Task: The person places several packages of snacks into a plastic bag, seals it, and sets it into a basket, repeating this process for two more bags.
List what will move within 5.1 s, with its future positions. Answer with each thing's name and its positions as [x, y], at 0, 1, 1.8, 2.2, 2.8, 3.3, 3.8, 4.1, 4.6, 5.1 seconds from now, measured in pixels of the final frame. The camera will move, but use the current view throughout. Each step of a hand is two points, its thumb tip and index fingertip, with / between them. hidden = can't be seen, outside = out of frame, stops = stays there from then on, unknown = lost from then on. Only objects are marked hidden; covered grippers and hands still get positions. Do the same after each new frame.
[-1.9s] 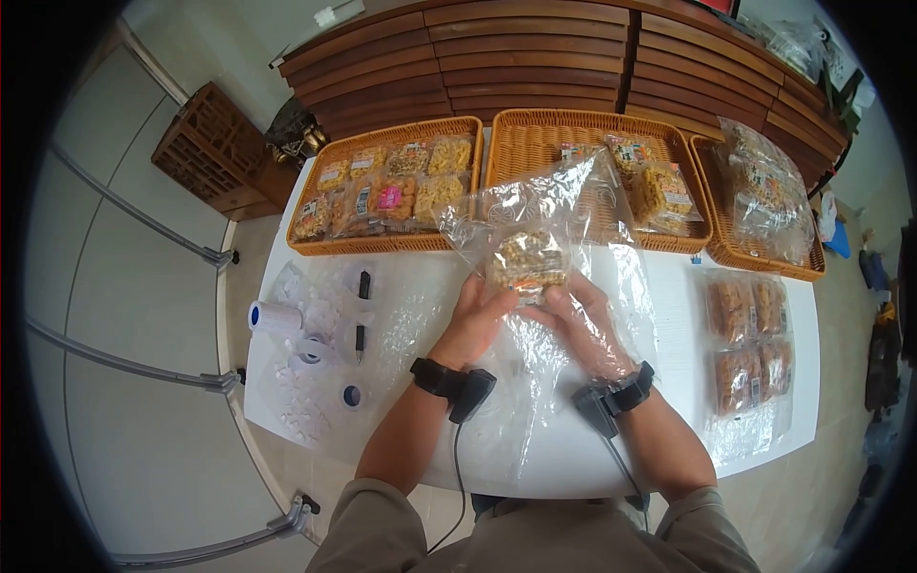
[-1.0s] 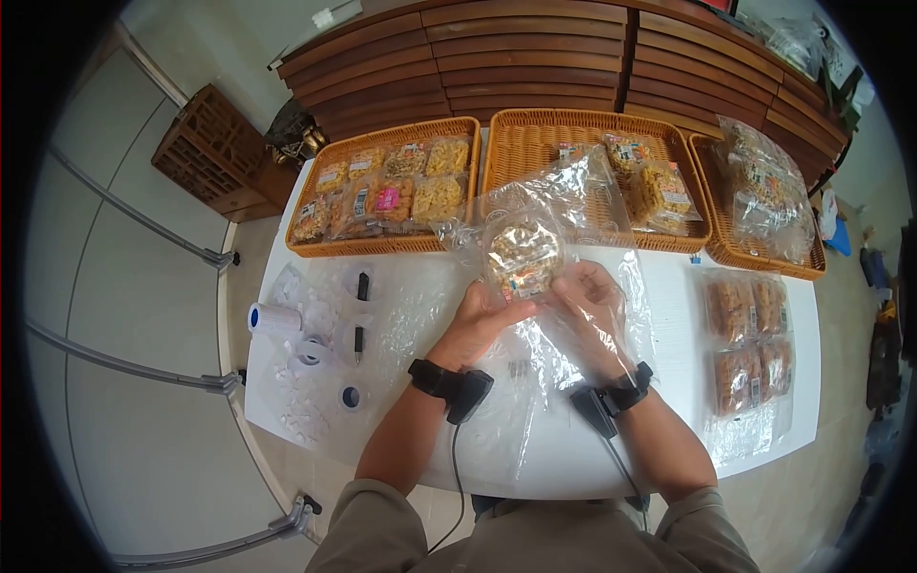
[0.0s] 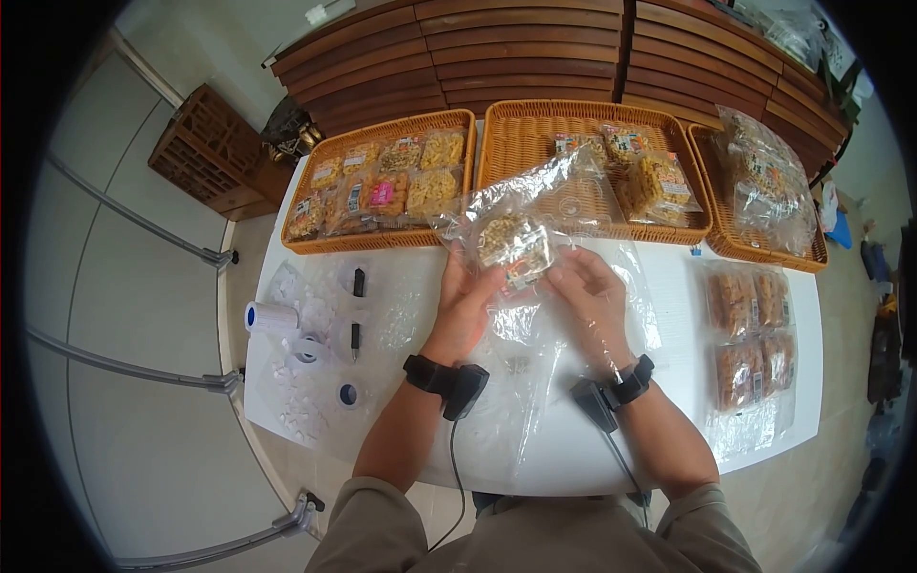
clear plastic bag: [552, 265] [548, 265] [551, 271] [568, 283] [589, 323] [588, 355] [598, 375] stops
round nut snack pack with orange label: [513, 248] [506, 247] [502, 246] [495, 244] [531, 276] [555, 292] [587, 303] stops
left hand: [499, 269]/[479, 222] [517, 286]/[506, 241] [507, 284]/[505, 254] [501, 283]/[510, 247] [522, 333]/[545, 269] [539, 337]/[547, 273] [522, 286]/[516, 236] [532, 299]/[541, 266] [534, 304]/[546, 273] [539, 306]/[539, 258]
right hand: [554, 273]/[559, 249] [537, 288]/[524, 295] [537, 291]/[521, 305] [528, 348]/[520, 328] [708, 433]/[716, 396] [644, 421]/[664, 372] [678, 430]/[703, 378] [678, 445]/[692, 379] [623, 373]/[601, 314] [622, 350]/[614, 300]

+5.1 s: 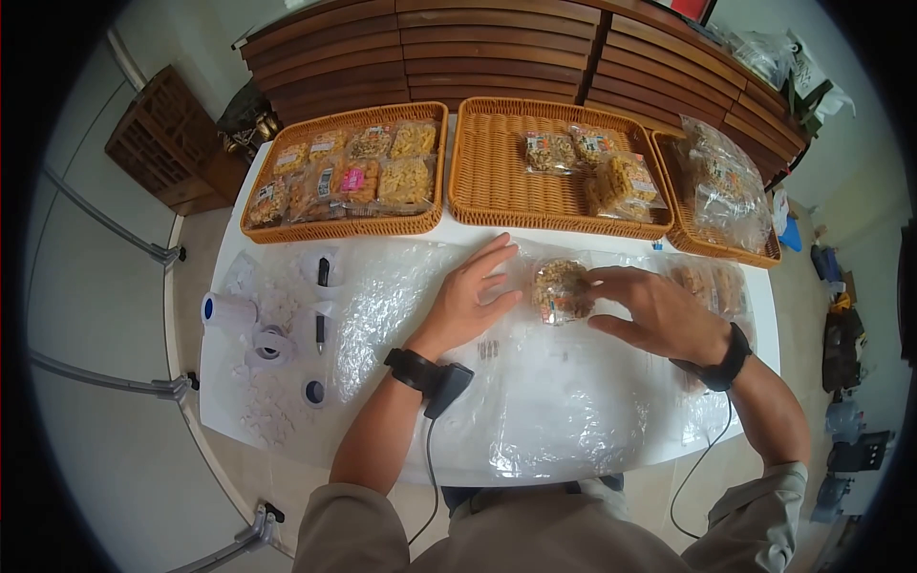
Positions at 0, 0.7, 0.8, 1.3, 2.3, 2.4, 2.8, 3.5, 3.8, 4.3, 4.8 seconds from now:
left hand: [515, 294]/[514, 247] [511, 294]/[505, 247] [513, 296]/[508, 249] [510, 295]/[512, 252] [511, 287]/[515, 262] [509, 284]/[514, 262] [504, 280]/[511, 262] stops
right hand: [601, 333]/[590, 287] [592, 332]/[572, 267] [597, 331]/[585, 272] [597, 338]/[611, 333] [611, 335]/[617, 333] [621, 306]/[626, 304] [637, 166]/[639, 153] [591, 157]/[609, 129] [587, 161]/[606, 129] [590, 156]/[600, 131] [583, 151]/[605, 139]

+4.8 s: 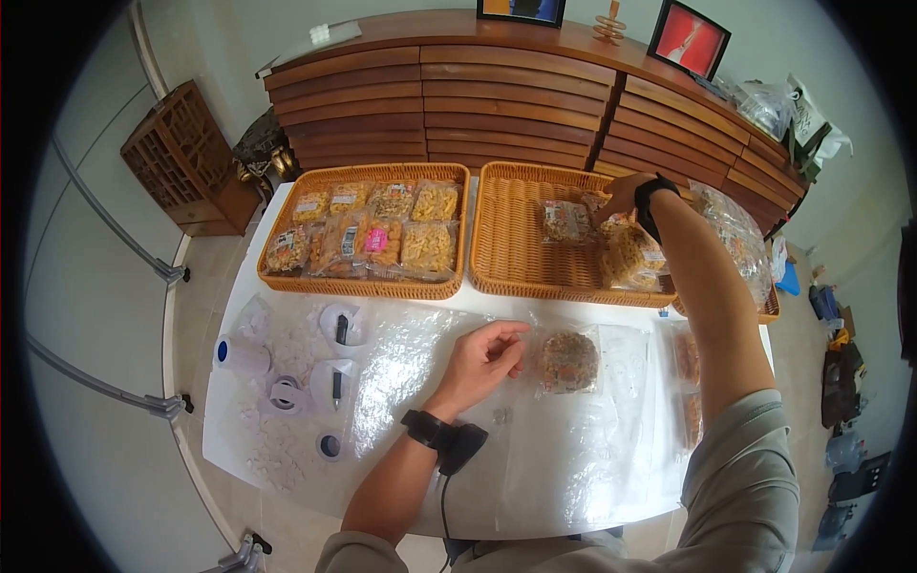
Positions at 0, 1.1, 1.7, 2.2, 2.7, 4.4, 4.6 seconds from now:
stacked round multicolored snack packs: [582, 218] [573, 204] [549, 213] [504, 226] [519, 225] [611, 471] [624, 441]
right hand: [597, 221]/[618, 207] [575, 188]/[585, 183] [534, 209]/[562, 193] [501, 249]/[514, 209] [521, 243]/[535, 212] [619, 472]/[619, 447] [625, 448]/[640, 416]

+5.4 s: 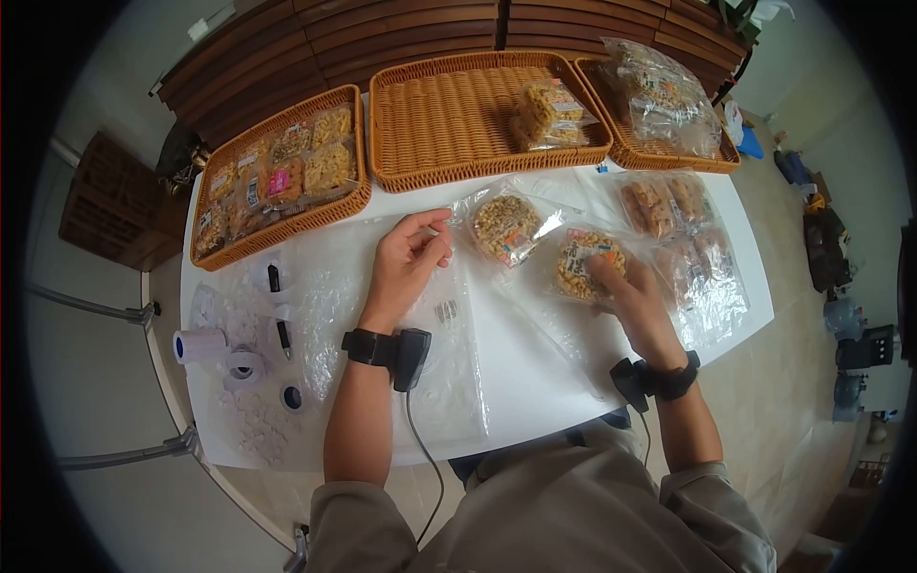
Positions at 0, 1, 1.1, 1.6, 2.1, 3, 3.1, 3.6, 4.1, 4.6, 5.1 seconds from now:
round nut snack pack with orange label: [506, 228] [506, 228] [496, 229] [486, 240] [484, 237] [505, 293] stops
stacked round multicolored snack packs: [590, 265] [579, 245] [576, 249] [569, 259] [570, 247] [569, 247] [571, 249] [559, 238] [567, 248] [549, 238] [516, 234]
left hand: [446, 239]/[449, 216] [447, 238]/[444, 206] [446, 237]/[443, 208] [469, 250]/[455, 214] [470, 255]/[461, 216] [454, 256]/[454, 223] [444, 240]/[442, 209] [461, 257]/[446, 200] [452, 252]/[429, 191] [462, 263]/[436, 190] [468, 270]/[442, 188]
right hand: [594, 260]/[590, 258] [583, 235]/[584, 254] [584, 236]/[583, 254] [574, 249]/[573, 252] [583, 251]/[605, 225] [602, 273]/[596, 217] [602, 273]/[590, 219] [593, 250]/[604, 222] [605, 259]/[613, 242] [591, 241]/[595, 234] [566, 251]/[554, 233]

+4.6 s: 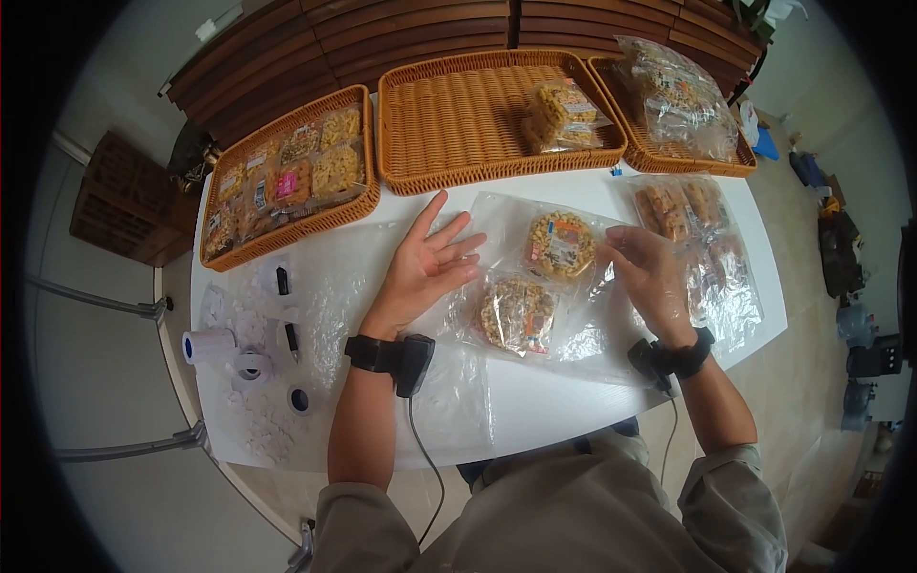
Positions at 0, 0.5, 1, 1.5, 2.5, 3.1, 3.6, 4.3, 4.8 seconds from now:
clear plastic bag: [562, 294] [553, 289] [535, 286] [533, 298] [551, 301] [552, 296] [556, 302] [542, 308] [540, 315]
round nut snack pack with orange label: [517, 314] [517, 314] [471, 321] [451, 329] [488, 316] [469, 290] [472, 291] [449, 303] [432, 317]
stacked round multicolored snack packs: [560, 245] [526, 240] [523, 239] [524, 244] [554, 252] stops
left hand: [471, 270]/[446, 194] [476, 278]/[451, 193] [475, 276]/[453, 196] [472, 280]/[453, 197] [462, 262]/[460, 204] [466, 269]/[462, 206] [469, 274]/[468, 212] [475, 286]/[478, 222] [476, 288]/[478, 223]
right hand: [604, 249]/[608, 242] [578, 260]/[566, 240] [608, 248]/[562, 259] [609, 279]/[545, 299] [594, 309]/[544, 323] [582, 322]/[521, 314] [648, 339]/[546, 304] [581, 309]/[547, 309] [568, 336]/[540, 328]

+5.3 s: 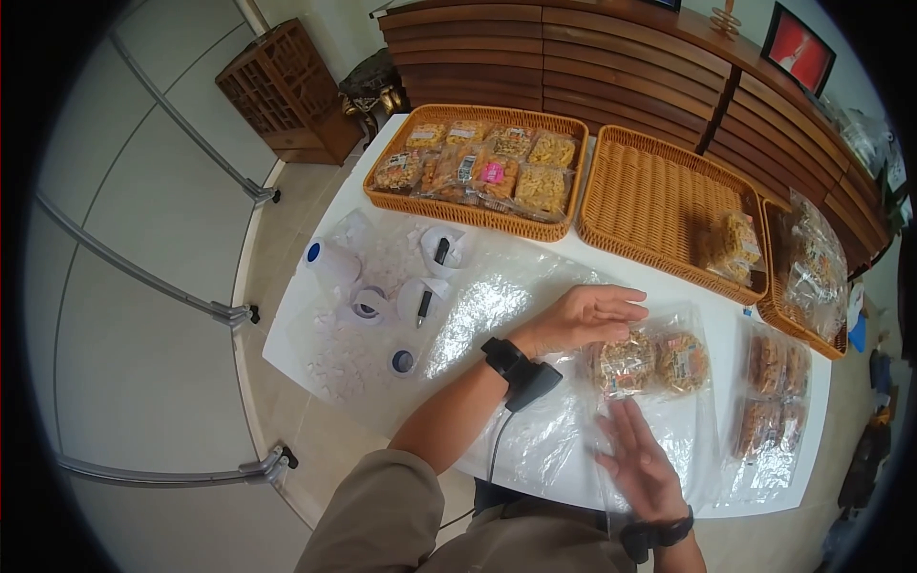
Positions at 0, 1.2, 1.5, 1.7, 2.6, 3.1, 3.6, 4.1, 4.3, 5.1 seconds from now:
clear plastic bag: [652, 404] [674, 401] [672, 400] [671, 400] [655, 400] [650, 406] [656, 409] [662, 408] [661, 406] [653, 407]
round nut snack pack with orange label: [623, 364] [639, 361] [636, 361] [632, 355] [629, 353] [632, 356] [643, 354] [652, 349] [651, 351] [641, 358]
stacked round multicolored snack packs: [682, 361] [682, 361] [682, 361] [682, 361] [682, 361] [684, 359] [694, 367] [702, 365] [701, 366] hidden
left hand: [625, 334]/[642, 297] [622, 336]/[638, 293] [620, 339]/[639, 295] [621, 339]/[640, 297] [621, 340]/[641, 299] [621, 345]/[641, 302] [620, 336]/[637, 298] [615, 313]/[630, 290] [616, 312]/[629, 289] [611, 295]/[621, 284]
right hand: [640, 458]/[626, 401] [657, 448]/[659, 387] [653, 442]/[647, 394] [638, 443]/[639, 392] [680, 565]/[675, 530] [687, 399]/[670, 317] [694, 396]/[692, 315] [693, 407]/[703, 317] [686, 414]/[692, 307] [651, 397]/[644, 312]

